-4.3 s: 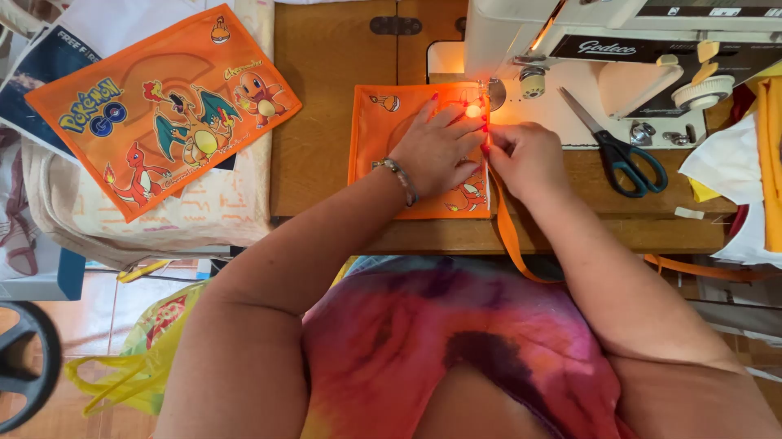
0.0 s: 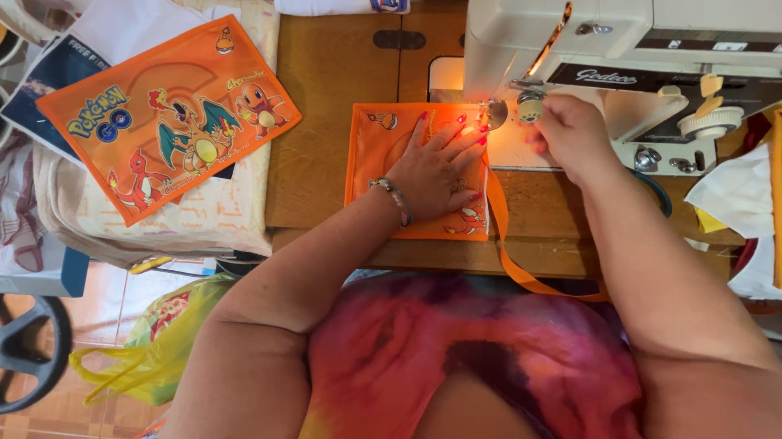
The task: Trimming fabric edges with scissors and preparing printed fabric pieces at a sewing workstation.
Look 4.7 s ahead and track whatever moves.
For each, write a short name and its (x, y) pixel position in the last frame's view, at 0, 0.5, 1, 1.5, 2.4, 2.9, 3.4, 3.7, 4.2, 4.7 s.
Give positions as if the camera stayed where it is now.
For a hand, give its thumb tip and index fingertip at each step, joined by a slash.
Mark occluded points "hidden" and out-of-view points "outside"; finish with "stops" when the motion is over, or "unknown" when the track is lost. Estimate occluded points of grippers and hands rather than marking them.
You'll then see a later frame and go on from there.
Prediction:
long orange binding tape: (505, 256) (505, 256) (505, 256) (505, 256) (505, 256) (505, 256) (505, 256) (505, 256) (505, 256) (522, 256)

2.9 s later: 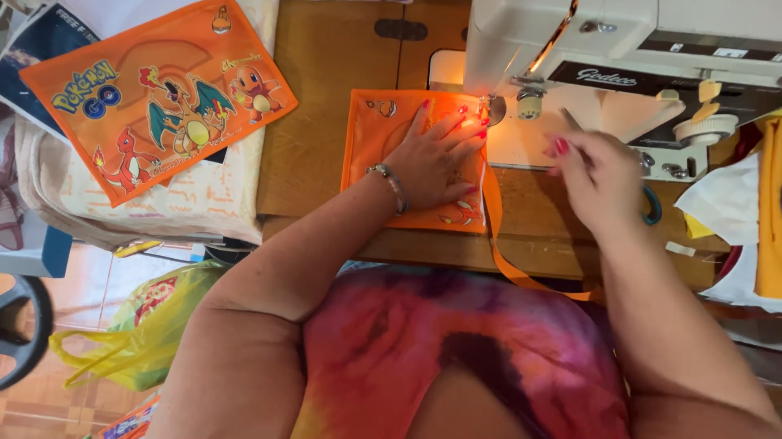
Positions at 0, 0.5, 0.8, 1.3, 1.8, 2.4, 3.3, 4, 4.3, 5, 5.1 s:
orange Pokémon printed fabric panel: (415, 160) (412, 162) (413, 159) (415, 158) (415, 156) (418, 145) (417, 136) stops
long orange binding tape: (496, 250) (496, 250) (496, 250) (496, 250) (511, 249) (518, 247) (518, 238) (510, 233) (507, 232) (481, 160) (480, 159)
left hand: (472, 192)/(479, 142) (470, 192)/(475, 145) (469, 189)/(475, 142) (474, 186)/(482, 137) (474, 185)/(479, 137) (477, 178)/(479, 129) (473, 205)/(477, 156) (468, 183)/(465, 187) (464, 181)/(474, 144) stops
right hand: (569, 139)/(559, 144) (527, 93)/(521, 113) (524, 104)/(518, 122) (522, 117)/(516, 110) (487, 156)/(490, 143) (486, 154)/(485, 145) (491, 160)/(491, 151) (488, 168)/(486, 155) (487, 168)/(484, 152) (478, 174)/(477, 163) (477, 176)/(477, 162)

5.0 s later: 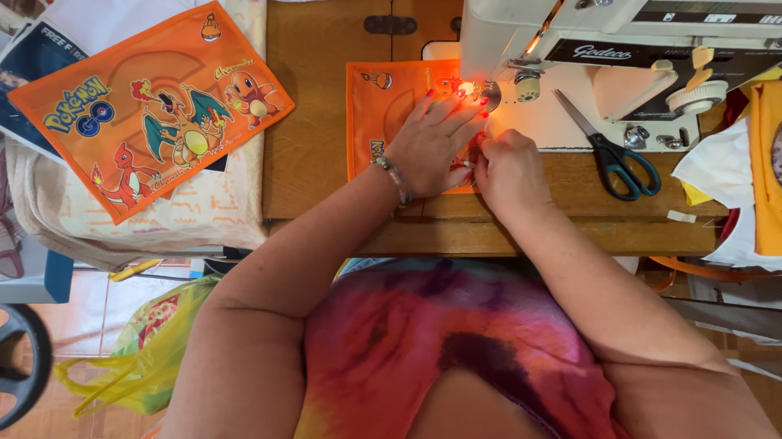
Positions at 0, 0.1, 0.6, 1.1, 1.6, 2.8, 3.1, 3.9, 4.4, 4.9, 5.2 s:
orange Pokémon printed fabric panel: (415, 127) (416, 128) (414, 125) (413, 112) (414, 102) (415, 99) (414, 100) (411, 101) (414, 103) (408, 97) (407, 96)
black and teal scissors: (605, 149) (605, 149) (605, 149) (605, 149) (605, 149) (607, 171) (615, 182) (566, 184) (568, 186) (575, 180) (566, 198)
long orange binding tape: (484, 144) (483, 143) (480, 136) (479, 123) (482, 115) (539, 218) stops
left hand: (469, 173)/(479, 124) (468, 174)/(480, 125) (470, 170)/(473, 127) (469, 158)/(473, 113) (469, 148)/(473, 115) (478, 161)/(480, 160) (469, 165)/(473, 169) (461, 142)/(459, 142) (476, 160)/(467, 163) (440, 135)/(433, 143) (462, 160)/(450, 139)
right hand: (482, 158)/(480, 147) (481, 159)/(479, 146) (481, 155)/(482, 132) (483, 140)/(482, 124) (485, 131)/(485, 117) (631, 206)/(632, 167) (643, 218)/(639, 177) (591, 208)/(589, 170) (591, 210)/(588, 171) (597, 208)/(597, 171) (582, 232)/(570, 201)

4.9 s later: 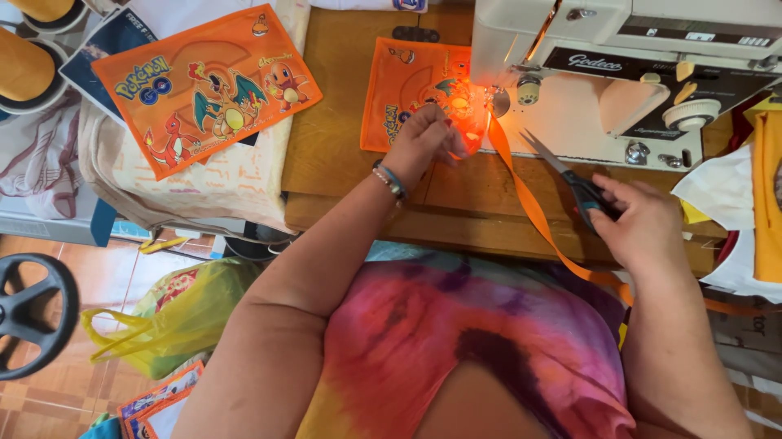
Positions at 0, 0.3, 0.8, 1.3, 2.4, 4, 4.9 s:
orange Pokémon printed fabric panel: (426, 96) (427, 97) (428, 97) (428, 100) (431, 102) (462, 108) (441, 101)
black and teal scissors: (577, 185) (563, 199) (509, 203) (514, 178) (515, 190) hidden (620, 144)
left hand: (448, 127)/(441, 133) (469, 155)/(461, 136) (461, 137)/(458, 140) (463, 142)/(463, 147) (478, 161)/(478, 164) (281, 217)/(274, 213) (490, 162)/(503, 133)
right hand: (593, 211)/(596, 176) (575, 229)/(566, 201) (533, 214)/(512, 212) (533, 184)/(513, 191) (525, 196)/(518, 204) (542, 178)/(537, 163) (519, 150)/(520, 131)

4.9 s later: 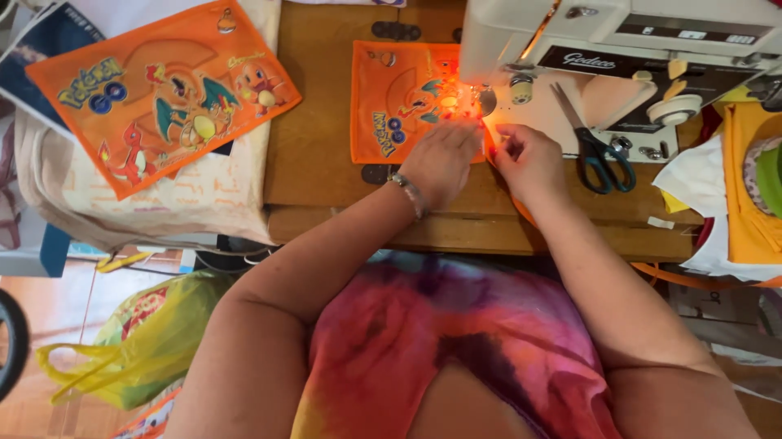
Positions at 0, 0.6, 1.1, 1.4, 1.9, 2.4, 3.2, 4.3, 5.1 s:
orange Pokémon printed fabric panel: (417, 102) (418, 101) (417, 101) (417, 100) (418, 100) (418, 99) (417, 99) (414, 95) (415, 85)
long orange binding tape: (518, 205) (505, 205) (490, 149) (485, 150) (486, 154) (484, 155) (488, 164) (518, 215) (519, 206)
left hand: (470, 164)/(482, 134) (471, 139)/(471, 124) (475, 155)/(477, 136) (475, 156)/(478, 137) (477, 156)/(476, 129) (478, 157)/(488, 130) (489, 160)/(485, 129) (480, 182)/(483, 155) (475, 171)/(483, 144)
right hand: (497, 150)/(498, 131) (482, 164)/(490, 137) (482, 172)/(488, 146) (483, 173)/(484, 157) (483, 176)/(481, 169) (482, 169)/(485, 179) (483, 185)/(481, 178) (498, 132)/(484, 124) (492, 127)/(491, 124)

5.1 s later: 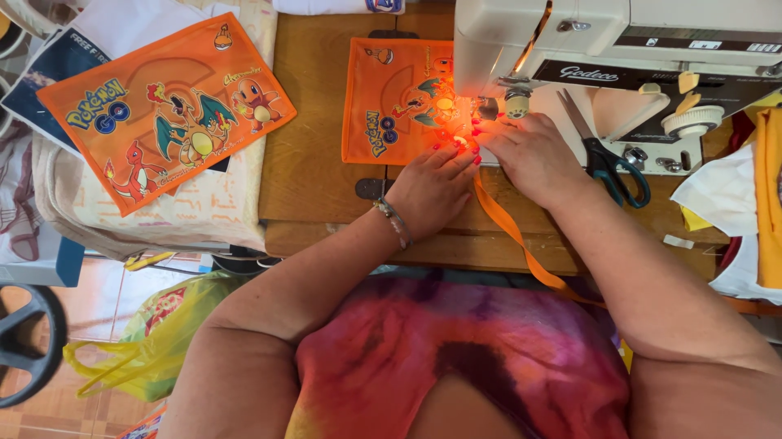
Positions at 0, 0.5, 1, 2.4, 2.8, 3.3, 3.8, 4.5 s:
orange Pokémon printed fabric panel: (411, 101) (413, 90) (413, 77) (418, 67) stops
long orange binding tape: (513, 230) (517, 224) (486, 166) (530, 263) (531, 268) (531, 266) (527, 238) (527, 238)
left hand: (471, 191)/(479, 163) (472, 185)/(481, 148) (473, 177)/(479, 138) (405, 116)/(426, 108) (455, 151)/(462, 136) (459, 150)/(475, 131) (467, 157)/(478, 129) (476, 157)/(479, 121)
right hand: (487, 146)/(486, 142) (491, 143)/(489, 140) (479, 169)/(482, 157) (480, 156)/(479, 147) (479, 157)/(479, 145) (479, 159)/(479, 145) (706, 132)/(699, 139) (698, 129)/(766, 153)

